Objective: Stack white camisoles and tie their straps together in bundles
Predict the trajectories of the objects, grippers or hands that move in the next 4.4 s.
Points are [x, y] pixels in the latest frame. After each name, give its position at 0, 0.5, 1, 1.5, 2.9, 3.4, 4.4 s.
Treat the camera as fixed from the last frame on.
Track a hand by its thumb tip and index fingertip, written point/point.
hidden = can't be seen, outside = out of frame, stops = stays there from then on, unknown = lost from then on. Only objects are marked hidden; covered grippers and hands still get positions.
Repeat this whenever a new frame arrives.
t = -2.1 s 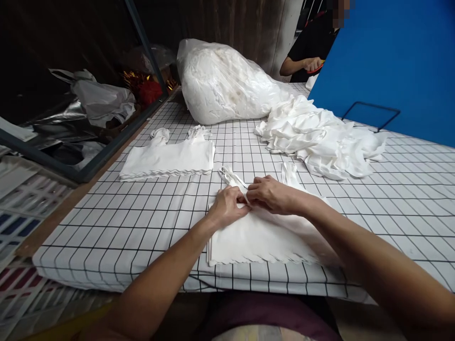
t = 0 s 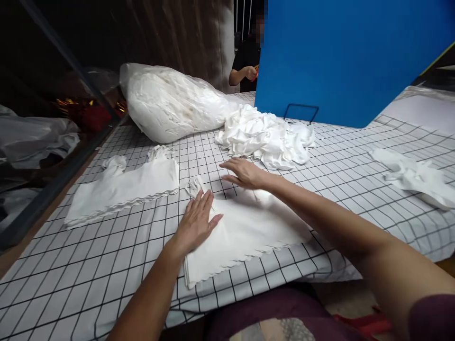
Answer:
white camisole: [242, 230] [242, 230] [242, 230] [246, 224] [219, 320] stops
white camisole: hidden hidden hidden hidden [418, 230] [258, 234] [253, 269]
left hand: [221, 215]/[214, 194] [219, 216]/[214, 193] [216, 213]/[212, 192] [215, 212]/[213, 194] [334, 171]/[320, 165] [230, 226]/[233, 223] [225, 212]/[220, 209]
right hand: [223, 182]/[218, 172] [278, 194]/[273, 185] [294, 223]/[280, 203] [303, 215]/[310, 221] [428, 3]/[381, 52] [276, 182]/[279, 186] [303, 274]/[282, 258]

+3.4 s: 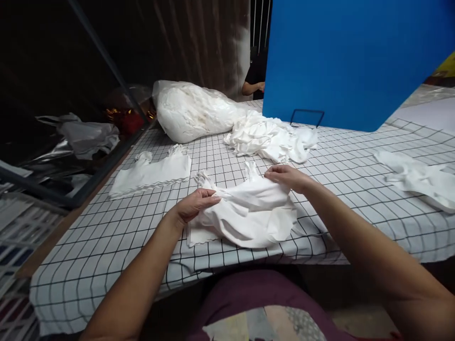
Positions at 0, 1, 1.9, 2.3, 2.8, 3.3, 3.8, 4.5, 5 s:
white camisole: [245, 210] [232, 224] [237, 223] [253, 204] [262, 204] [223, 147] [243, 224] [239, 225] [218, 244]
left hand: [221, 199]/[226, 200] [219, 189]/[216, 188] [227, 196]/[227, 194] [219, 171]/[218, 178] [262, 217]/[255, 214] [171, 139]/[176, 131] [205, 232]/[208, 228] [196, 230]/[200, 227] [131, 222]/[137, 244]
right hand: [265, 171]/[269, 176] [258, 218]/[249, 214] [255, 191]/[258, 201] [269, 160]/[272, 169] [257, 135]/[258, 150] [289, 102]/[288, 115] [292, 209]/[295, 212] [257, 202]/[258, 203] [285, 186]/[291, 193]

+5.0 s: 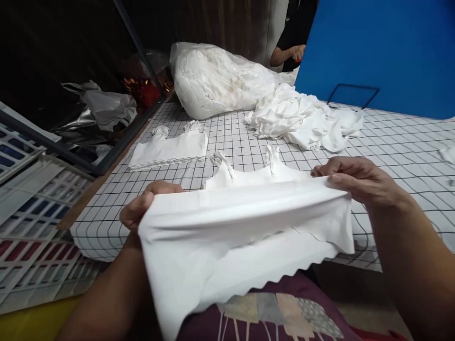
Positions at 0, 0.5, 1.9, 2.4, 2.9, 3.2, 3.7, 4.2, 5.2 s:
white camisole: [242, 232] [256, 195] [265, 213] [244, 81] [247, 155] [254, 167] [256, 193] [254, 195] [252, 195]
left hand: [149, 197]/[155, 219] [187, 167]/[191, 172] [207, 215]/[199, 210] [134, 35]/[169, 44] [203, 147]/[204, 146] [204, 165]/[204, 163] [212, 197]/[209, 200] [213, 204]/[211, 196] [233, 197]/[229, 180]
right hand: [326, 177]/[331, 186] [321, 156]/[320, 165] [334, 205]/[331, 200] unknown

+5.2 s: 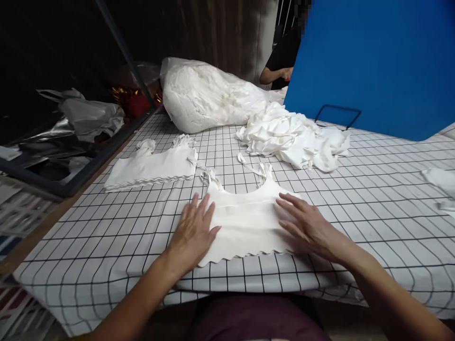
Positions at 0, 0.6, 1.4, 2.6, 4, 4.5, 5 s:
white camisole: [245, 224] [254, 230] [255, 231] [250, 229] [255, 223] [254, 225] [254, 227]
left hand: [224, 226]/[220, 204] [284, 202]/[277, 187] [285, 202]/[278, 189] [281, 204]/[279, 196] [276, 196]/[275, 194] [275, 199]/[273, 199] [275, 204]/[272, 205]
right hand: [282, 218]/[276, 199] [255, 170]/[255, 171] [285, 185]/[289, 190] [327, 239]/[315, 252] [279, 183]/[279, 186] [278, 191]/[282, 195] [280, 197]/[283, 196]

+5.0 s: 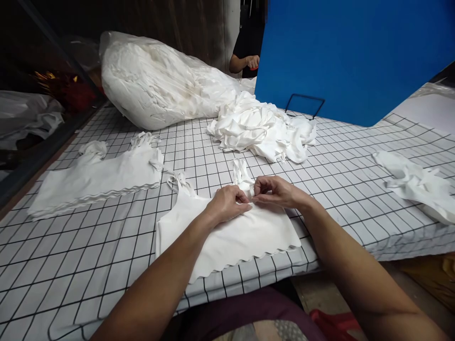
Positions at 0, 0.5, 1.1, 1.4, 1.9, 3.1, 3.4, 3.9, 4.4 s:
left hand: [252, 207]/[249, 207] [251, 206]/[247, 206] [250, 206]/[246, 206] [250, 204]/[244, 206] [248, 204]/[241, 205] [254, 201]/[251, 203] [255, 202]/[246, 205] [254, 202]/[245, 188] [261, 202]/[251, 184]
right hand: [256, 199]/[259, 197] [255, 199]/[258, 197] [251, 199]/[255, 199] [248, 196]/[255, 196] [246, 198]/[252, 198] [231, 185]/[238, 180] [237, 162]/[241, 155] [232, 153]/[233, 154] [235, 152]/[237, 151]

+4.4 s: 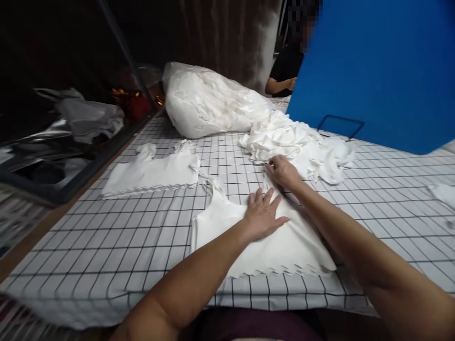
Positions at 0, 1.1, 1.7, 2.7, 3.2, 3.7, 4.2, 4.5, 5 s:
white camisole: [259, 242] [237, 255] [238, 250] [244, 249] [239, 251] stops
left hand: [291, 217]/[280, 198] [232, 226]/[231, 206] [232, 226]/[230, 209] [232, 224]/[229, 199] [223, 215]/[212, 186] [220, 211]/[222, 213] [219, 213]/[221, 216] [230, 223]/[226, 219] [228, 223]/[226, 227]
right hand: [266, 164]/[267, 164] [245, 228]/[237, 222] [225, 216]/[232, 215] [291, 275]/[278, 273] [229, 204]/[232, 203] [222, 205]/[227, 203] [222, 213]/[223, 211] [228, 212]/[229, 214] [229, 219]/[230, 219]

